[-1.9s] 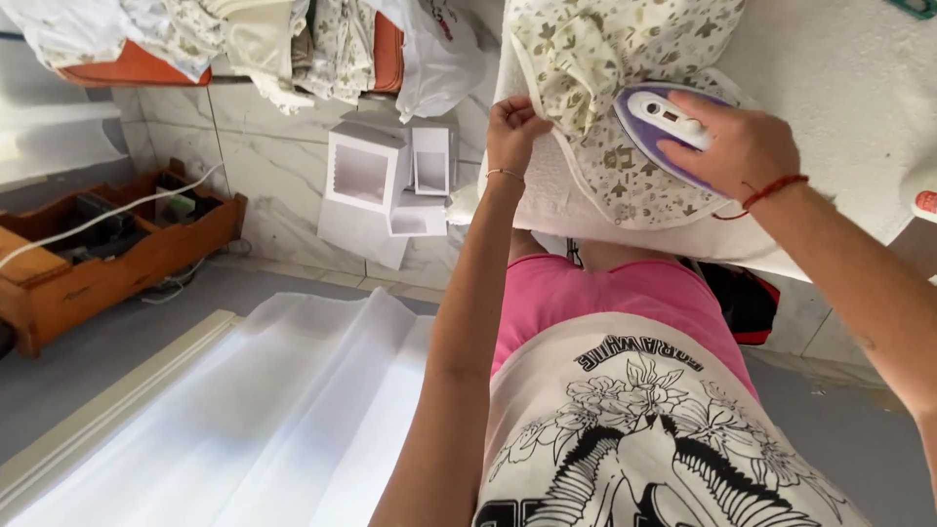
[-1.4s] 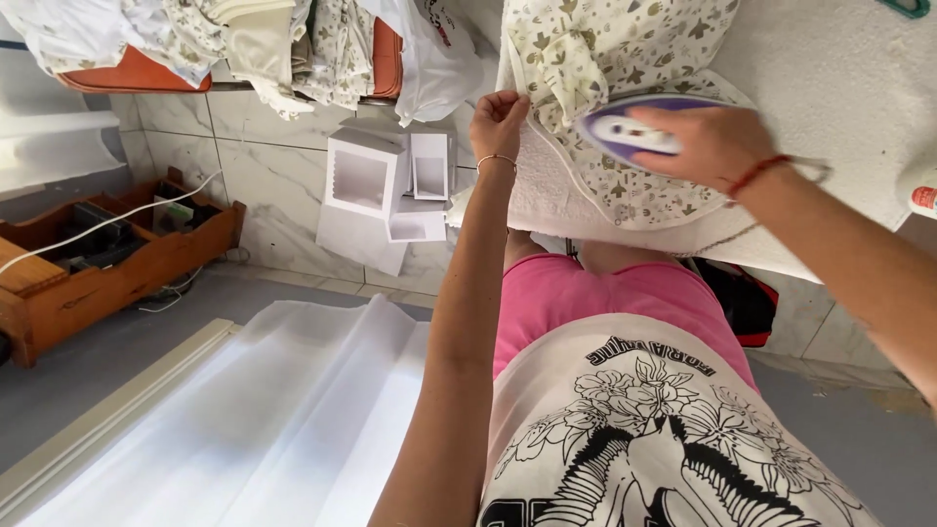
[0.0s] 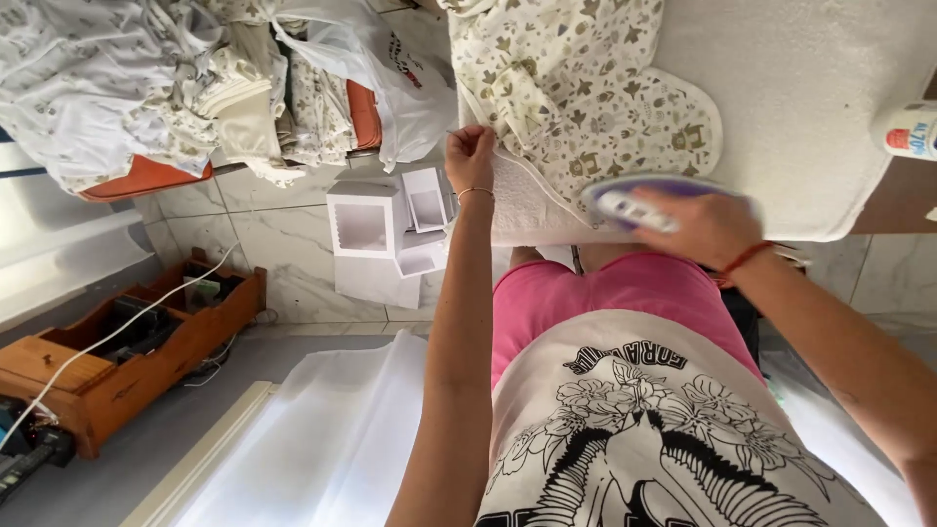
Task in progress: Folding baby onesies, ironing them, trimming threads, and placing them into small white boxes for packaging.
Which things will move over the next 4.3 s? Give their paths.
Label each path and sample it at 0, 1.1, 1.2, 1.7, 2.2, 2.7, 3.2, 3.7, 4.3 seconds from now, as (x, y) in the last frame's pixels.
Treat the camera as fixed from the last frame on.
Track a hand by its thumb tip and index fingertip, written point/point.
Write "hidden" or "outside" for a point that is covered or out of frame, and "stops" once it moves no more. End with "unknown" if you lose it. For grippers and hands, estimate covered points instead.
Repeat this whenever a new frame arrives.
purple and white iron: (651, 206) (638, 153) (691, 149) (764, 171) stops
cream onesie with olive print: (593, 102) (569, 91) (576, 99) (595, 109) (568, 102) (601, 153) (601, 229) (580, 130) (568, 132)
left hand: (491, 129)/(481, 131) (488, 123)/(475, 128) (490, 126)/(479, 126) (531, 150)/(516, 180) (575, 189)/(571, 181) (567, 199)/(542, 189) (526, 166)/(513, 136) (505, 171)/(482, 158) (526, 233)/(508, 231)
right hand: (639, 231)/(635, 191) (615, 151)/(620, 111) (676, 132)/(699, 93) (754, 184)/(882, 95) (584, 167)/(577, 148) (666, 231)/(662, 209) (729, 174)/(735, 173) (608, 163)/(582, 147) (593, 175)/(579, 168)

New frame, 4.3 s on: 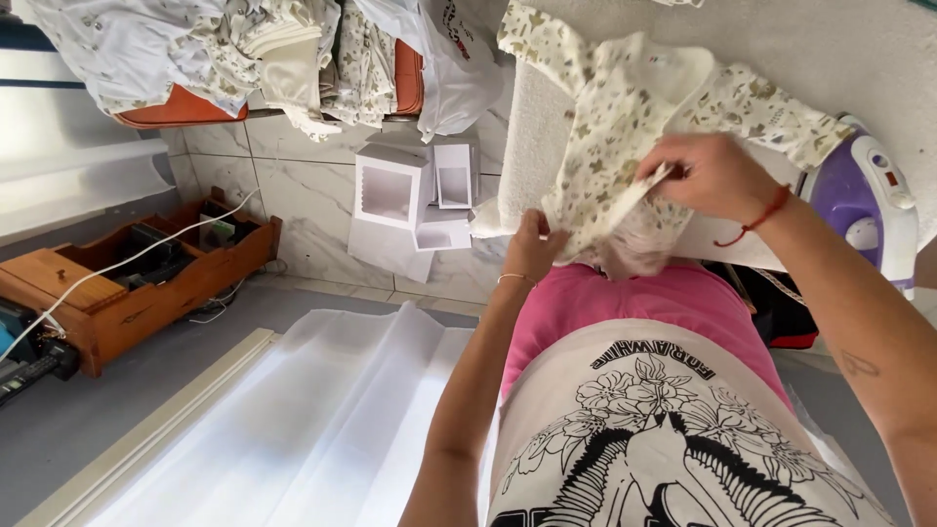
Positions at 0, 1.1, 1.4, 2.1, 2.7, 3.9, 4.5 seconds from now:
cream onesie with olive print: (630, 139) (633, 157) (626, 163) (630, 158) (645, 147) (630, 130) (618, 153)
left hand: (564, 234)/(545, 229) (586, 139)/(587, 133) (606, 151)/(603, 141) (606, 160)/(604, 147) (613, 163)/(611, 148) (415, 262)/(420, 224) (545, 260)/(555, 253)
right hand: (651, 189)/(639, 180) (595, 161)/(606, 152) (599, 163)/(608, 156) (607, 164)/(617, 159) (614, 164)/(626, 152) (904, 151)/(935, 102) (808, 164)/(806, 149)

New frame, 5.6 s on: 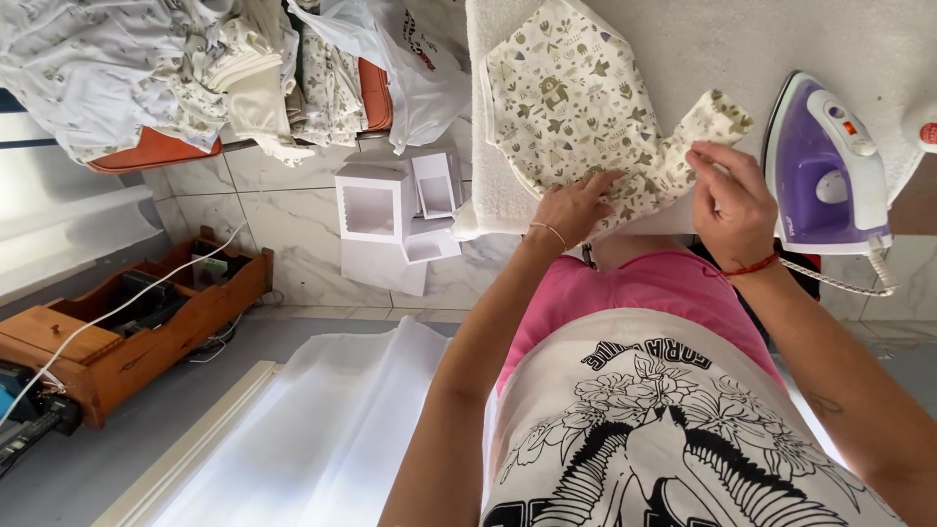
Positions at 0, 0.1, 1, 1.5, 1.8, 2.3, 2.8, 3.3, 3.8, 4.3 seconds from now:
cream onesie with olive print: (574, 114) (575, 111) (574, 121) (573, 124) (573, 120) (569, 119) (584, 131) (601, 167) (595, 166) outside
left hand: (609, 210)/(617, 177) (613, 207)/(619, 166) (564, 233)/(593, 211) (582, 251)/(587, 249) (594, 267)/(591, 265) (550, 221)/(548, 226) (509, 126)/(489, 129) (541, 167)/(516, 138) (557, 230)/(554, 220) (469, 27)/outside
right hand: (703, 163)/(684, 154) (680, 188)/(661, 182) (677, 187)/(670, 201) (631, 204)/(627, 197) (624, 228)/(611, 215) (631, 204)/(632, 167) (588, 74)/(615, 54) (618, 120)/(622, 77) (645, 178)/(668, 170) outside

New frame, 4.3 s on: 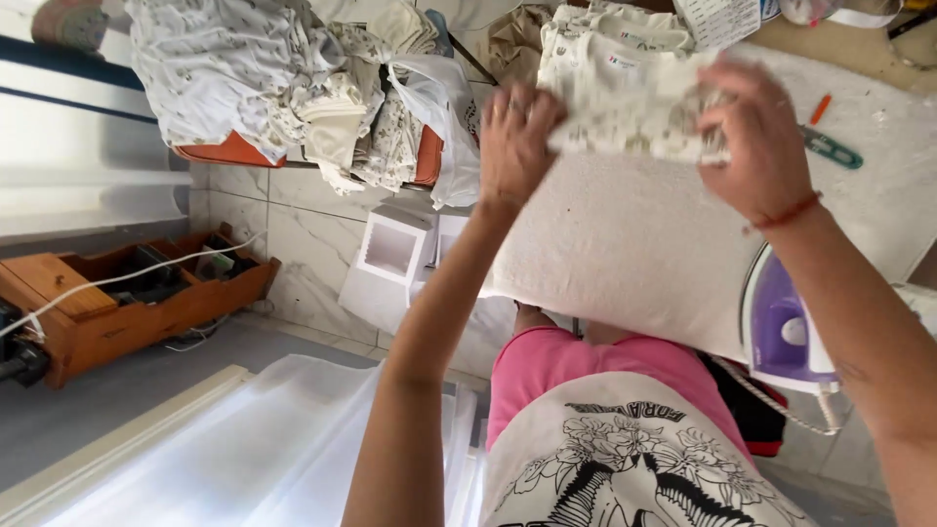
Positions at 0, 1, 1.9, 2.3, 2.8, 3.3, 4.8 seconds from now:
cream onesie with olive print: (637, 114) (597, 96) stops
white onesie with small gray print: (227, 66) (112, 43) (48, 24) (127, 150) (521, 244) (683, 376) (676, 227)
left hand: (543, 134)/(555, 104) (214, 84)/(198, 86) (153, 100)/(155, 88) (222, 144)/(230, 120) (575, 294)/(560, 211) (535, 266)/(519, 274) (622, 332)/(621, 320)
right hand: (721, 140)/(710, 131) (442, 167)/(427, 155) (426, 193)/(415, 189) (393, 206)/(421, 151) (595, 250)/(596, 232) (775, 315)/(773, 315) (762, 289)/(746, 295)

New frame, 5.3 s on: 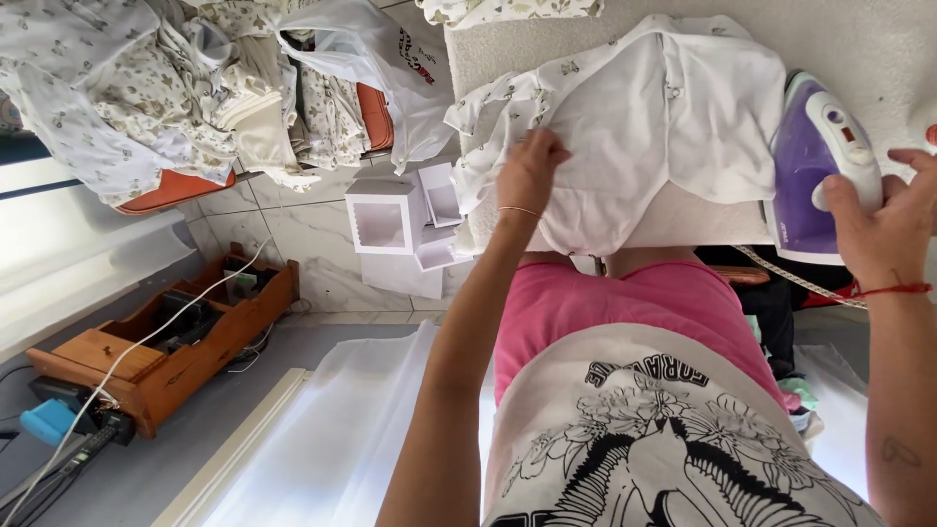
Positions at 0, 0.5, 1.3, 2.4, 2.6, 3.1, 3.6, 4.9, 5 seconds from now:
purple and white iron: (823, 164) (646, 211) (607, 128) (540, 118) (550, 180) (619, 116) (616, 102) (550, 188) (568, 194)
white onesie with small gray print: (622, 124) (612, 119) (560, 119) (595, 115) (594, 115) (574, 120) (570, 117) (585, 117) (584, 116)
left hand: (566, 151)/(552, 152) (536, 153)/(521, 125) (495, 107)/(485, 82) (489, 75)/(471, 72) (487, 73)/(472, 71) (485, 58)/(477, 84) (485, 60)/(475, 83) (502, 48)/(503, 52) (503, 49)/(506, 51)
right hand: (833, 185)/(893, 159) (644, 223)/(683, 180) (592, 124)/(630, 85) (518, 116)/(540, 67) (525, 188)/(538, 143) (611, 111)/(644, 70) (606, 95)/(636, 49) (531, 198)/(547, 151) (550, 201)/(565, 158)

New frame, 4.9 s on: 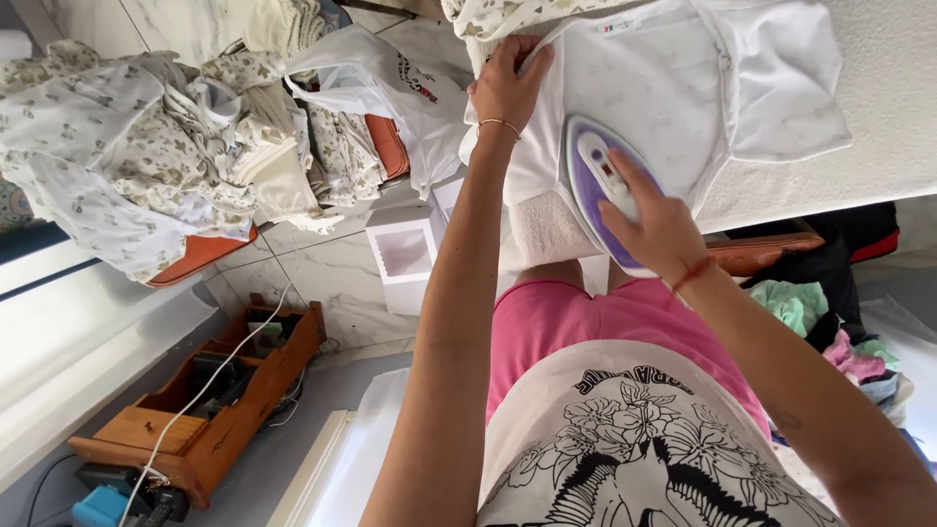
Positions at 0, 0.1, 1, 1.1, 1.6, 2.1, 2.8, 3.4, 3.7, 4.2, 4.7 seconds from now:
purple and white iron: (608, 190) (625, 192) (622, 199) (640, 199) outside (927, 138) stops
white onesie with small gray print: (644, 110) (645, 109) (652, 106) (650, 102) (669, 109) (659, 108) (625, 128) (636, 136) (646, 147) (683, 204) (900, 500)
left hand: (546, 50)/(542, 55) (549, 52)/(546, 53) (552, 57)/(545, 57) (550, 68)/(540, 53) (661, 161)/(676, 176) (735, 210)/(692, 167) (543, 189)/(505, 191) (586, 199)/(593, 179) (611, 228)/(617, 225) (596, 253)/(611, 216) (827, 479)/(884, 433)
right hand: (606, 206)/(613, 153) (623, 205)/(630, 156) (626, 218)/(635, 169) (651, 217)/(659, 165) outside outside (737, 97)/(734, 95) (710, 137)/(721, 128) (758, 102)/(732, 172) (719, 265)/(720, 235) outside

